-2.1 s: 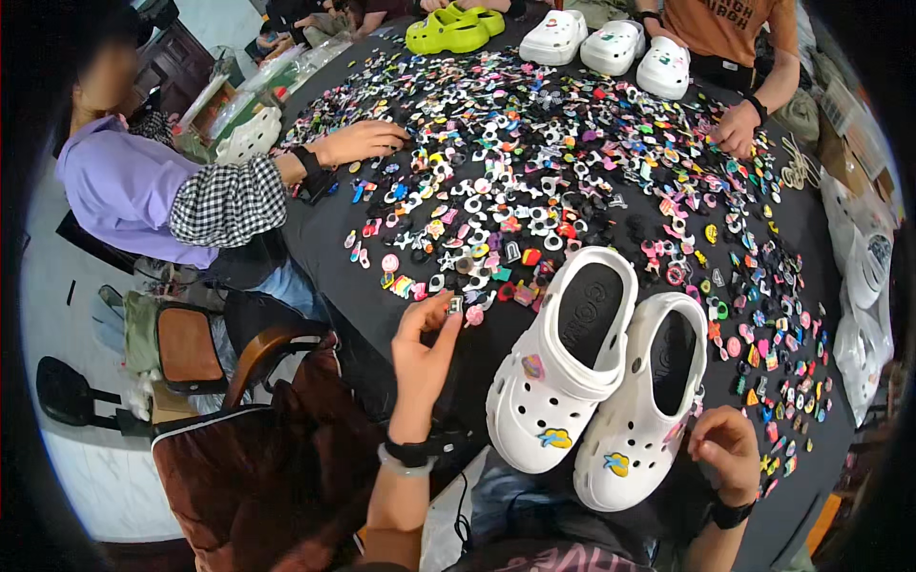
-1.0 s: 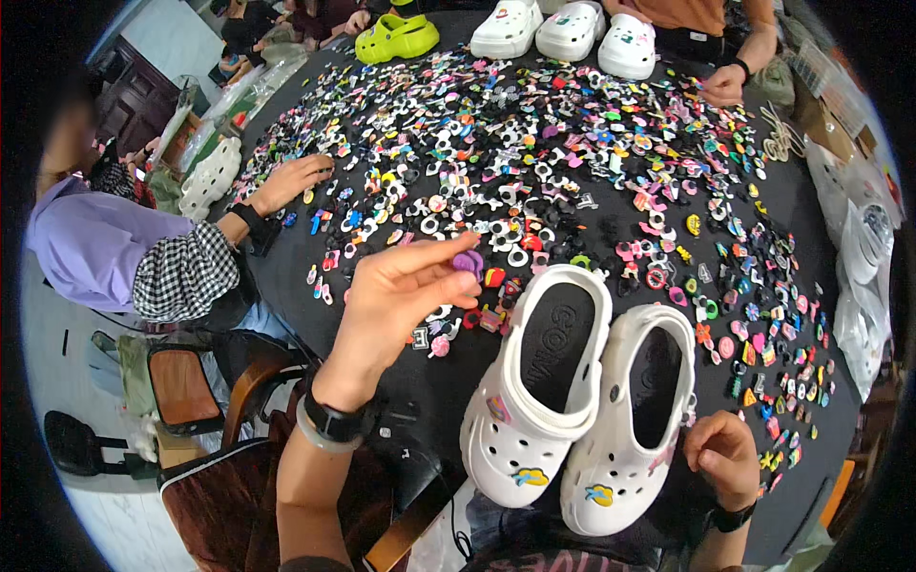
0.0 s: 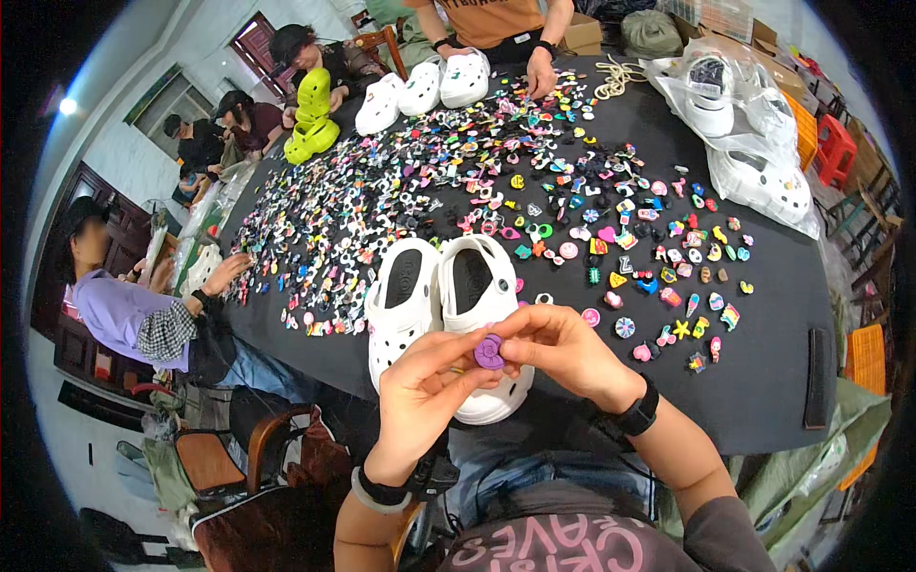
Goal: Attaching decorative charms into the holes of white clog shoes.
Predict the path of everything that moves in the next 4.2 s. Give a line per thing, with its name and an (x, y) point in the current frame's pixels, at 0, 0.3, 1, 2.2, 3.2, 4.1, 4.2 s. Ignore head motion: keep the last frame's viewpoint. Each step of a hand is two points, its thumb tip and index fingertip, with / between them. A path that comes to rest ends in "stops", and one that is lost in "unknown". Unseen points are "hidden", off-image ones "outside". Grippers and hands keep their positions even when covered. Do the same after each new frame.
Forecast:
purple round charm: (490, 352) (485, 345) (489, 346) (482, 349) (760, 259) (756, 250) (756, 250)
left hand: (483, 375)/(486, 330) (478, 363)/(476, 327) (469, 342)/(480, 325) (487, 370)/(468, 331) (480, 391)/(478, 376) (464, 394)/(466, 377) (464, 395)/(466, 378)
right hand: (504, 351)/(484, 341) (501, 350)/(484, 334) (505, 353)/(498, 335) (500, 347)/(482, 326) (761, 262)/(761, 252) (662, 416)/(654, 400) (645, 428)/(636, 414)

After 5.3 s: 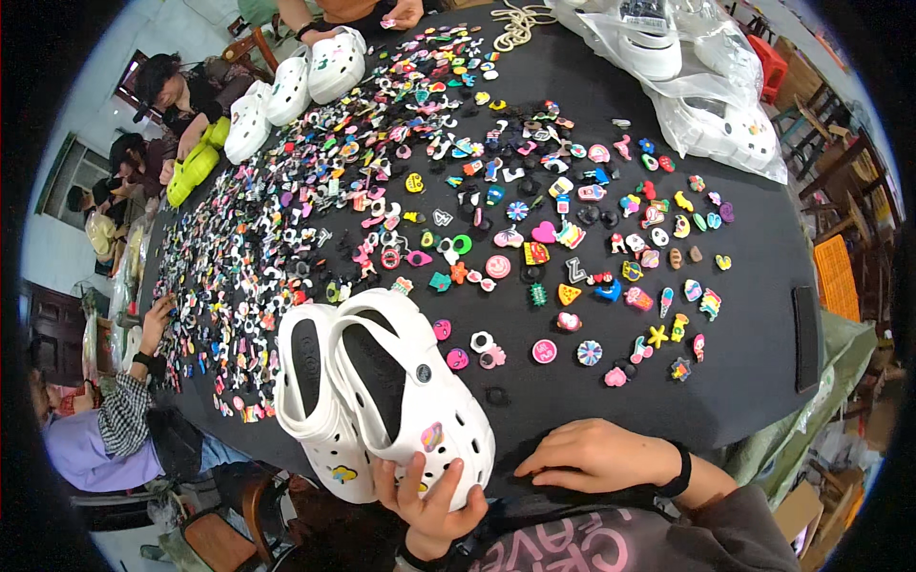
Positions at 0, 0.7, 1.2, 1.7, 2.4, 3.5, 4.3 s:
white clog with charms: (412, 396) (414, 402) (420, 415) (425, 414) (420, 412) (422, 406) (421, 403)
left hand: (476, 489)/(458, 463) (492, 497)/(492, 495) (493, 505)/(485, 499) (504, 501)/(494, 490) (498, 504)/(489, 503) (475, 492)/(457, 483) (463, 502)/(453, 483)
right hand: (542, 485)/(527, 474) (546, 486)/(529, 473) (551, 492)/(532, 478) (550, 482)/(537, 473) (554, 472)/(525, 453) (545, 487)/(528, 471) (549, 496)/(531, 474)

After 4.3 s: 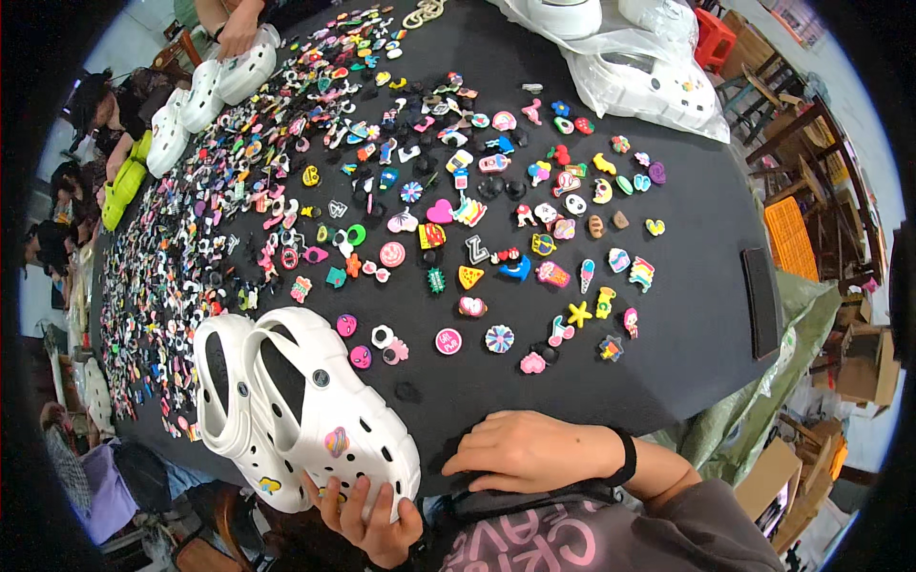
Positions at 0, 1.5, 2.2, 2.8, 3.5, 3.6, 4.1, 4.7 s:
white clog with charms: (332, 408) (332, 413) (332, 410) (335, 410) (338, 407) (341, 407) (358, 402) (361, 404)
left hand: (395, 504)/(380, 486) (402, 503)/(387, 493) (405, 503)/(390, 494) (414, 503)/(398, 494) (419, 504)/(407, 492) (421, 505)/(409, 492) (422, 503)/(416, 492) (430, 515)/(426, 499)
right hand: (480, 493)/(456, 471) (471, 492)/(452, 475) (472, 490)/(450, 473) (475, 489)/(457, 471) (476, 482)/(455, 467) (479, 481)/(453, 464) (473, 294)/(434, 251) (430, 208)/(405, 193)

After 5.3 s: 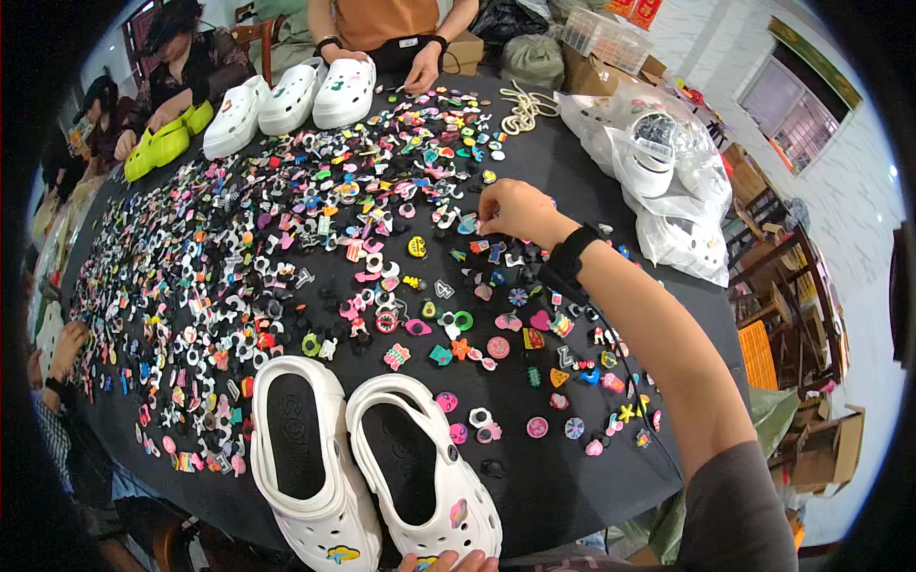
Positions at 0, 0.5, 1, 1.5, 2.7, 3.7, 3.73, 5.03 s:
pale pink flower charm: hidden (626, 206) (680, 278) (662, 279) (685, 280) (666, 288) (667, 288) (671, 281)
left hand: outside/(490, 563) (476, 567)/(469, 557) (479, 569)/(465, 554) (465, 567)/(452, 555) stops
right hand: (484, 232)/(486, 221) (630, 215)/(630, 211) (672, 281)/(677, 283) (659, 283)/(663, 283) (685, 282)/(682, 274) (654, 296)/(652, 281) (651, 299)/(649, 284) (672, 283)/(664, 279)

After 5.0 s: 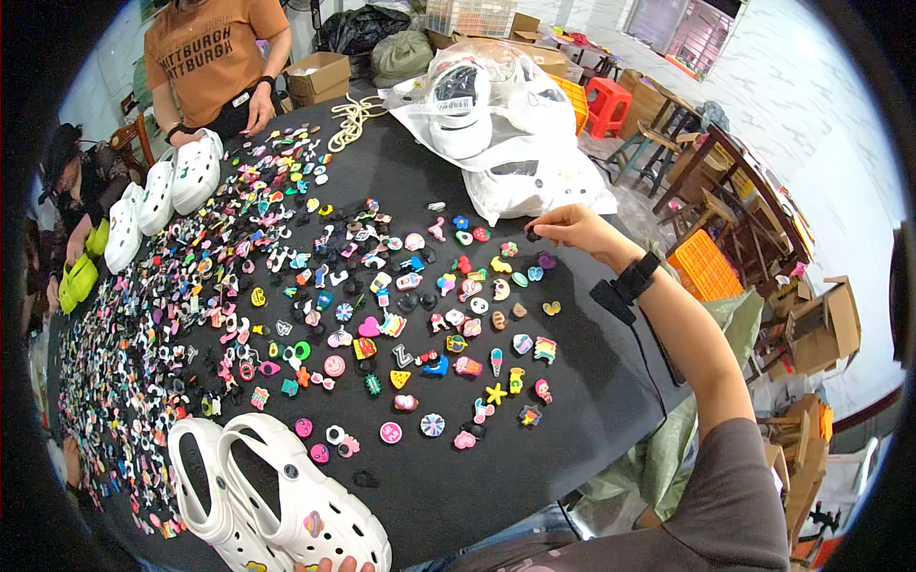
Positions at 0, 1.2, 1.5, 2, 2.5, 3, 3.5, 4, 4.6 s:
left hand: outside/(366, 564) outside/(364, 566) outside/(365, 567) outside/(366, 566) outside/(366, 562) (380, 571)/(369, 559) outside/(368, 566) outside (251, 568)/(229, 553)
right hand: (535, 232)/(529, 230) (544, 280)/(536, 265) (547, 269)/(545, 267) (551, 294)/(552, 289) (542, 320)/(534, 309) (480, 558)/(463, 553) (407, 534)/(413, 558) (411, 519)/(411, 542) (435, 500)/(445, 514)

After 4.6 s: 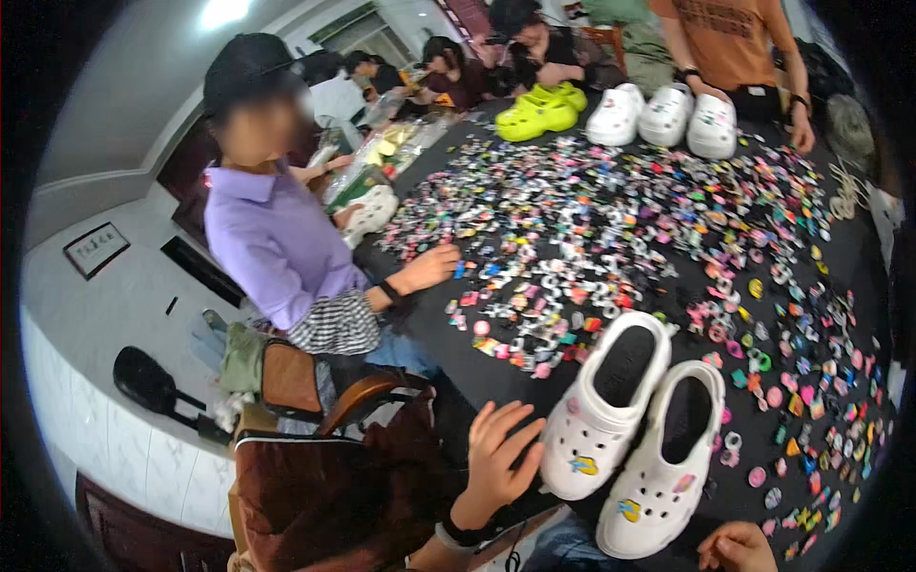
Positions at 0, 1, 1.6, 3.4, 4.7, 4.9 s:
gray and white round charm: hidden hidden hidden (519, 311) (548, 322) (548, 322)
left hand: (539, 445)/(540, 421) (518, 372)/(514, 363) (487, 340)/(490, 326) (511, 308)/(518, 300) (521, 307)/(524, 286) (508, 288)/(513, 275)
right hand: (717, 539)/(701, 553) (708, 561)/(704, 555) stops

